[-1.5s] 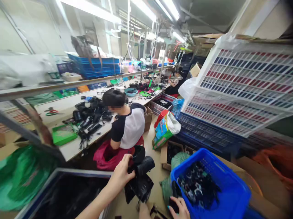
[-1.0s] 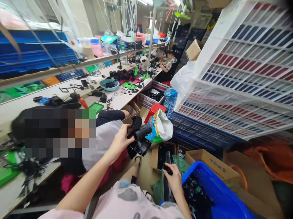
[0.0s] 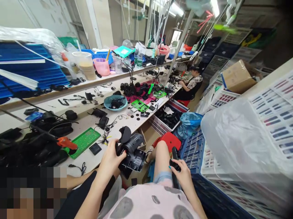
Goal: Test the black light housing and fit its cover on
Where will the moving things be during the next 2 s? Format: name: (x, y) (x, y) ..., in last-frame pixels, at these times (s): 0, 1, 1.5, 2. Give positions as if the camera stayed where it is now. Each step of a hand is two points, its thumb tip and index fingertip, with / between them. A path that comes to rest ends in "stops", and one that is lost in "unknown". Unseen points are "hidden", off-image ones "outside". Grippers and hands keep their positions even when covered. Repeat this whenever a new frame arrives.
black plastic housing cover: (175, 167) (164, 116) (146, 94) (135, 99)
black casing with cylindrical head: (132, 152) (146, 106) (139, 93) (132, 99)
left hand: (124, 150)/(120, 142) (142, 107)/(140, 105) (136, 94)/(132, 93) (132, 98)/(130, 98)
right hand: (172, 165)/(171, 161) (158, 111)/(157, 111) (147, 98)/(145, 97) (139, 98)/(137, 98)

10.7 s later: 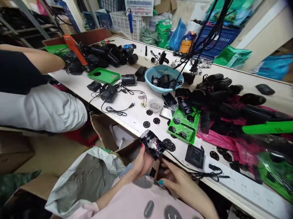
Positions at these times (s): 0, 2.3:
black light housing with power cord: (152, 144) (162, 132)
open cardboard box with white paper: (114, 135) (120, 147)
left hand: (144, 143)/(154, 139) (108, 145)/(105, 145)

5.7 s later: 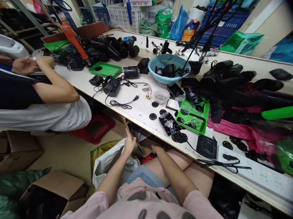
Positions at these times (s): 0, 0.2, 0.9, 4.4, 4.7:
black light housing with power cord: (169, 124) (169, 124) (171, 126) (166, 157) (166, 157)
open cardboard box with white paper: (141, 141) (138, 140) (133, 140) stops
left hand: (135, 139)/(127, 129) (127, 140)/(124, 128) (130, 145)/(123, 135) (155, 156)/(164, 161) (156, 157)/(165, 159)

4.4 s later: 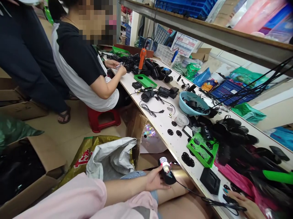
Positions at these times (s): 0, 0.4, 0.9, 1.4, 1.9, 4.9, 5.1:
black light housing with power cord: (167, 172) (167, 173) (167, 172) (166, 172) (172, 175) (177, 150) (183, 154)
black plastic housing cover: (223, 155) (223, 155) (223, 155) (223, 155) (223, 155) (232, 168) (217, 167)
left hand: (162, 164)/(169, 172) (163, 164)/(169, 172) (163, 164)/(169, 171) (162, 164)/(169, 170) (167, 168)/(173, 169) (178, 141)/(175, 142) (179, 144)/(181, 144)

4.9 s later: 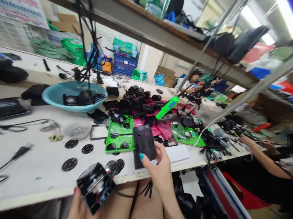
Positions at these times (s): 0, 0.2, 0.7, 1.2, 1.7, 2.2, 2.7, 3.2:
black light housing with power cord: (96, 187) (104, 184) (99, 191) (101, 197) (105, 197) (104, 201) stops
black plastic housing cover: (144, 146) (135, 161) (119, 177) (108, 187) (110, 190) (109, 193) (111, 195) (111, 195)
left hand: (83, 182)/(90, 175) (85, 186)/(96, 172) (84, 191)/(100, 172) (78, 200)/(100, 175) (95, 204)/(99, 179) (108, 206)/(101, 189) (113, 207)/(100, 190) (107, 198)/(97, 187)
right hand: (143, 154)/(152, 143) (133, 173)/(136, 157) (119, 195)/(124, 171) (111, 205)/(116, 177) (113, 210)/(118, 178) (115, 218)/(117, 181) (118, 217)/(119, 181) (118, 210)/(119, 179)

